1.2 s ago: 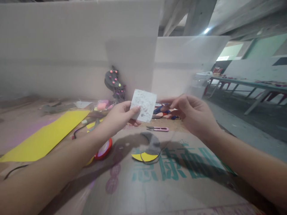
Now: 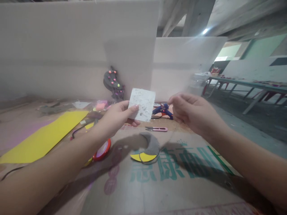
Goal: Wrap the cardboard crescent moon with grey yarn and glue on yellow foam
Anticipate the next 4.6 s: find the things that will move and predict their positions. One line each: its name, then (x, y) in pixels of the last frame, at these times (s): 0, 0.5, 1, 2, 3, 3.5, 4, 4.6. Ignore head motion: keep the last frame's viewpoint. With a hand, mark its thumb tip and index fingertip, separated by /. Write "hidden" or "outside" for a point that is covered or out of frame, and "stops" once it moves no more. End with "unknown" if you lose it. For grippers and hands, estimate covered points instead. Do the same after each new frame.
white paper square: (142, 105) (147, 107) (146, 108) (143, 108) (149, 118) (148, 118) (143, 115) (138, 111)
left hand: (140, 105)/(140, 109) (145, 110)/(143, 113) (145, 110)/(143, 113) (142, 110)/(140, 112) (151, 120)/(154, 117) (151, 120)/(154, 117) (145, 116)/(147, 114) (138, 112)/(138, 110)
right hand: (171, 96)/(168, 106) (155, 118)/(159, 124) (155, 114)/(156, 117) (178, 91)/(176, 104) (154, 127)/(153, 129) (157, 129)/(152, 129) (163, 118)/(164, 117) (162, 107)/(162, 107)

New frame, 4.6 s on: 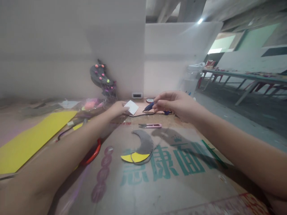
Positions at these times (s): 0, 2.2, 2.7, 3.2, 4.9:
blue hot glue gun: (153, 106) (159, 98) (155, 103) (156, 103) hidden
left hand: (131, 109)/(132, 107) (136, 106)/(137, 108) (138, 107)/(140, 109) (140, 109)/(140, 112) (138, 108)/(139, 108)
right hand: (154, 102)/(155, 102) (158, 108)/(158, 104) (155, 113)/(155, 110) (154, 113)/(154, 110) unknown

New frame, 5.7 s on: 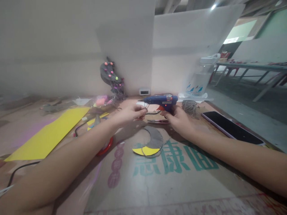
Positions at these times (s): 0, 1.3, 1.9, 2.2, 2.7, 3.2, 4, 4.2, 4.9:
blue hot glue gun: (162, 101) (161, 102) (159, 102) (163, 100) (162, 100) (164, 96) (151, 101) (147, 101) (147, 101)
left hand: (149, 111)/(144, 117) (147, 107)/(145, 109) (148, 109)/(145, 114) (147, 114)/(145, 115) (146, 109)/(144, 111) (142, 107)/(141, 108) (142, 97)/(143, 103) (146, 101)/(149, 105) (142, 97)/(142, 100)
right hand: (162, 110)/(162, 107) (160, 112)/(160, 108) (160, 113)/(160, 109) (161, 111)/(162, 108) (161, 110)/(163, 108) (166, 105)/(165, 101) (158, 102)/(157, 100) (155, 110)/(150, 99) (172, 97)/(172, 102)

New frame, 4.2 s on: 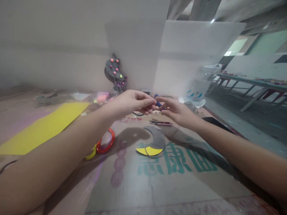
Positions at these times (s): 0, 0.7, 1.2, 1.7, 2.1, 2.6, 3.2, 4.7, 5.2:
left hand: (155, 101)/(156, 105) (150, 97)/(149, 100) (165, 125)/(165, 129) (157, 103)/(156, 108) (152, 92)/(151, 97) (156, 99)/(153, 91) (161, 102)/(157, 114) (156, 110)/(157, 112) (151, 156)/(148, 145)
right hand: (160, 111)/(155, 100) (177, 99)/(177, 105) (172, 108)/(168, 107) (154, 115)/(151, 113) (166, 98)/(162, 97) (155, 107)/(149, 100) (172, 86)/(169, 93) (243, 82)/(238, 81) (173, 128)/(164, 122)

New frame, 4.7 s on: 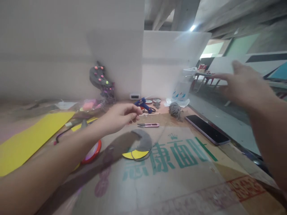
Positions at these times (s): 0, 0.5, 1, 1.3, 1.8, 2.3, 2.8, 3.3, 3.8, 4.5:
blue hot glue gun: (143, 104) (143, 104) (143, 104) (143, 104) (143, 104) (143, 104) (143, 104) (143, 104) (147, 110) (158, 125)
yellow crescent moon with grey yarn: (145, 145) (145, 143) (145, 142) (150, 134) (149, 136) (144, 130) (139, 125) (141, 126) (140, 126) (137, 124)
left hand: (139, 114)/(141, 115) (136, 160)/(135, 149) (137, 154)/(144, 135) (145, 151)/(147, 127) (149, 137)/(148, 137) (143, 130)/(144, 131) (135, 122)/(136, 128) (139, 126)/(140, 131) (141, 127)/(138, 137) unknown
right hand: (211, 83)/(208, 82) (157, 129)/(149, 125) (152, 132)/(151, 131) (151, 132)/(148, 121) (149, 135)/(144, 126) (147, 138)/(150, 142) (159, 118)/(159, 120) (150, 109)/(149, 102) unknown

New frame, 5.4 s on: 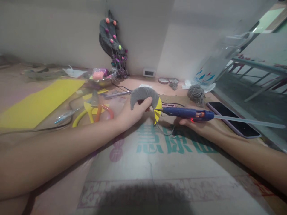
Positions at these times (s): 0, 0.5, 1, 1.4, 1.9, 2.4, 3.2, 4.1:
blue hot glue gun: (187, 114) (186, 115) (186, 114) (186, 113) (187, 112) (189, 110) (191, 108) (195, 106)
right hand: (177, 121)/(179, 120) (175, 121)/(179, 120) (173, 120)/(171, 114) (173, 119)/(170, 109) (175, 116)/(173, 111) (177, 114)/(181, 116) (179, 113)/(184, 113) (182, 109)/(182, 109)

